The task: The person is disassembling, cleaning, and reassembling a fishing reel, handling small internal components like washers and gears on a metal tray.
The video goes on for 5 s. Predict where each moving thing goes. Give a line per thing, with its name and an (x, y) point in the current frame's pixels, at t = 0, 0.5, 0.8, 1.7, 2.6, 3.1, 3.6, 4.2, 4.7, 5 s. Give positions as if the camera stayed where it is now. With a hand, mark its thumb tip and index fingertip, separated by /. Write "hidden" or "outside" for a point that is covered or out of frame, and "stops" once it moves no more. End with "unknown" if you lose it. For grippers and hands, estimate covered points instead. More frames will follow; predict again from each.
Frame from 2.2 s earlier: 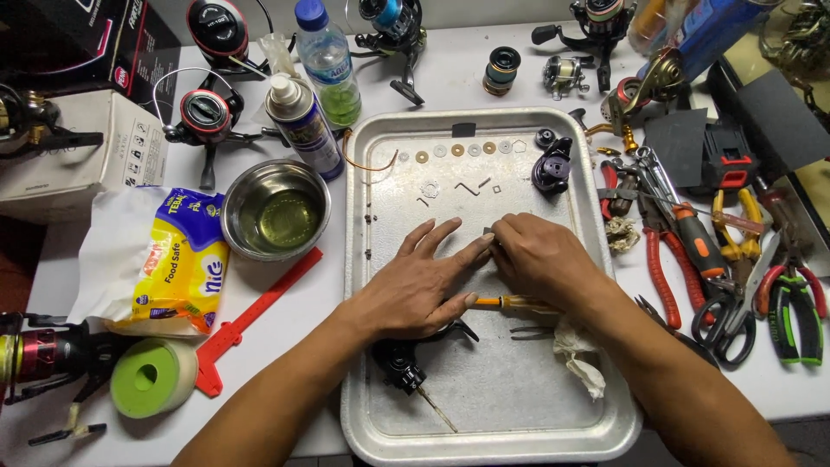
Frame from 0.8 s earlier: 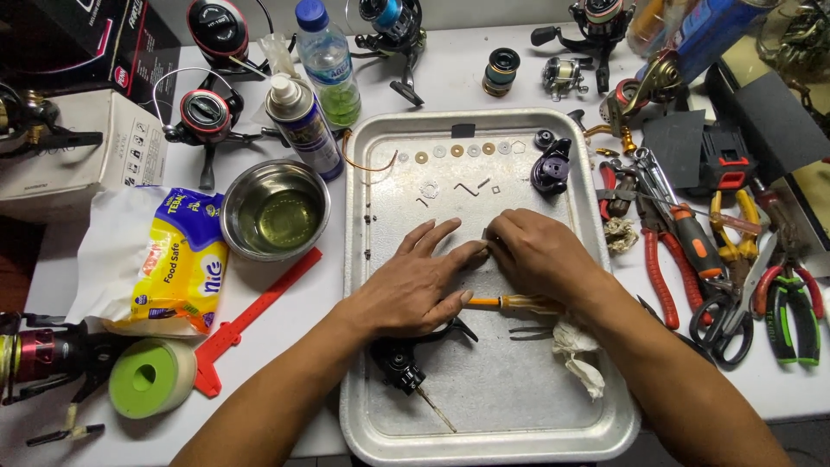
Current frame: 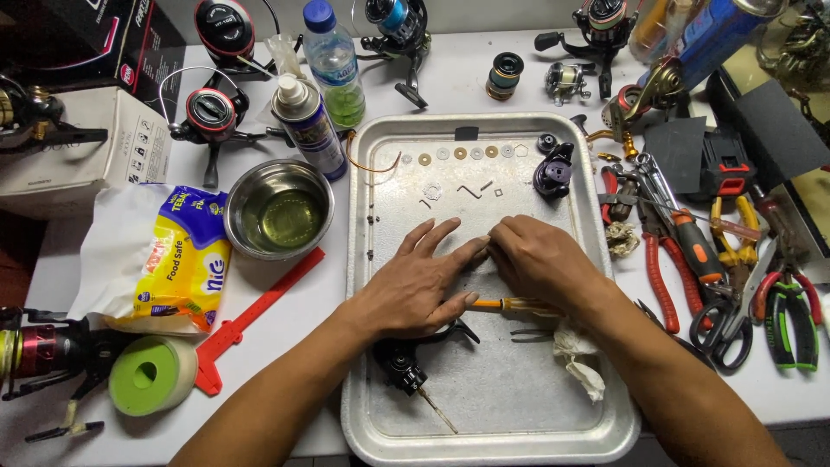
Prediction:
left hand: (474, 297)/(482, 242) (474, 295)/(482, 244) (475, 295)/(481, 244) (475, 295)/(481, 245) (475, 295)/(481, 246) (474, 294)/(482, 245) (475, 299)/(484, 249) (473, 296)/(481, 251) (474, 296)/(477, 258) (474, 296)/(477, 259)

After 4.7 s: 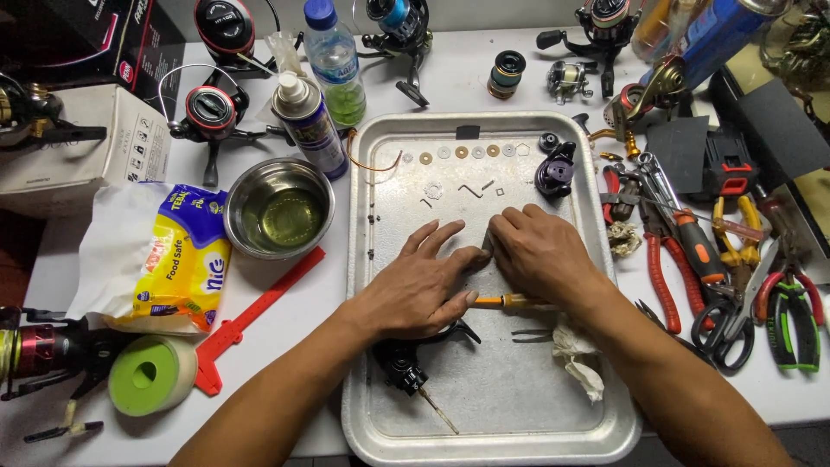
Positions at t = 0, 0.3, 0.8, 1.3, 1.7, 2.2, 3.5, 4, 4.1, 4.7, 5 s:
right hand: (489, 238)/(503, 239) (489, 237)/(504, 238) (488, 236)/(502, 233) (488, 241)/(500, 241) (503, 227)/(502, 236) (522, 222)/(515, 239) (492, 237)/(499, 240) (492, 233)/(502, 236) (490, 238)/(500, 241) stops

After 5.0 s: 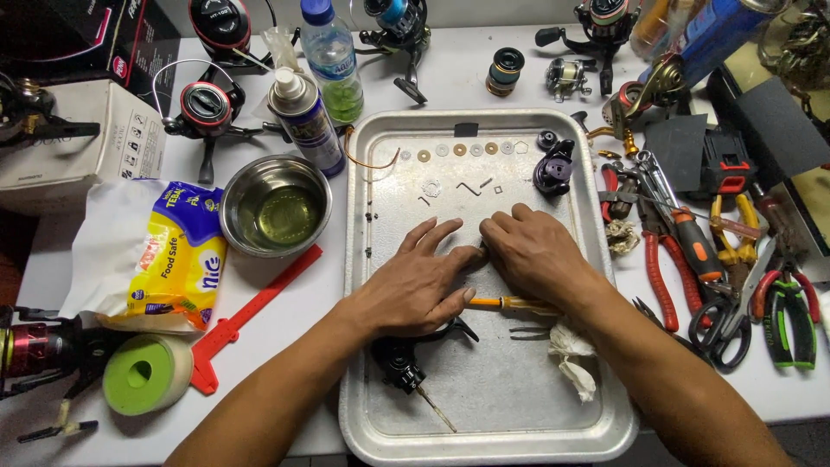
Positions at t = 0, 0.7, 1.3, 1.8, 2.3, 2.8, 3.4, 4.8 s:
small metal reel part: hidden (538, 224) (526, 238) hidden hidden hidden hidden hidden
left hand: (470, 294)/(476, 257) (469, 298)/(486, 254) (472, 297)/(481, 257) (469, 273)/(469, 251) (470, 264)/(470, 259) (468, 262)/(468, 261) (468, 261)/(468, 260) (461, 262)/(458, 261)
right hand: (485, 241)/(495, 241) (540, 214)/(534, 229) (529, 226)/(526, 247) (495, 240)/(493, 259) (474, 258)/(477, 260) (483, 247)/(476, 243) (481, 257)/(473, 258) (612, 265)/(619, 248)

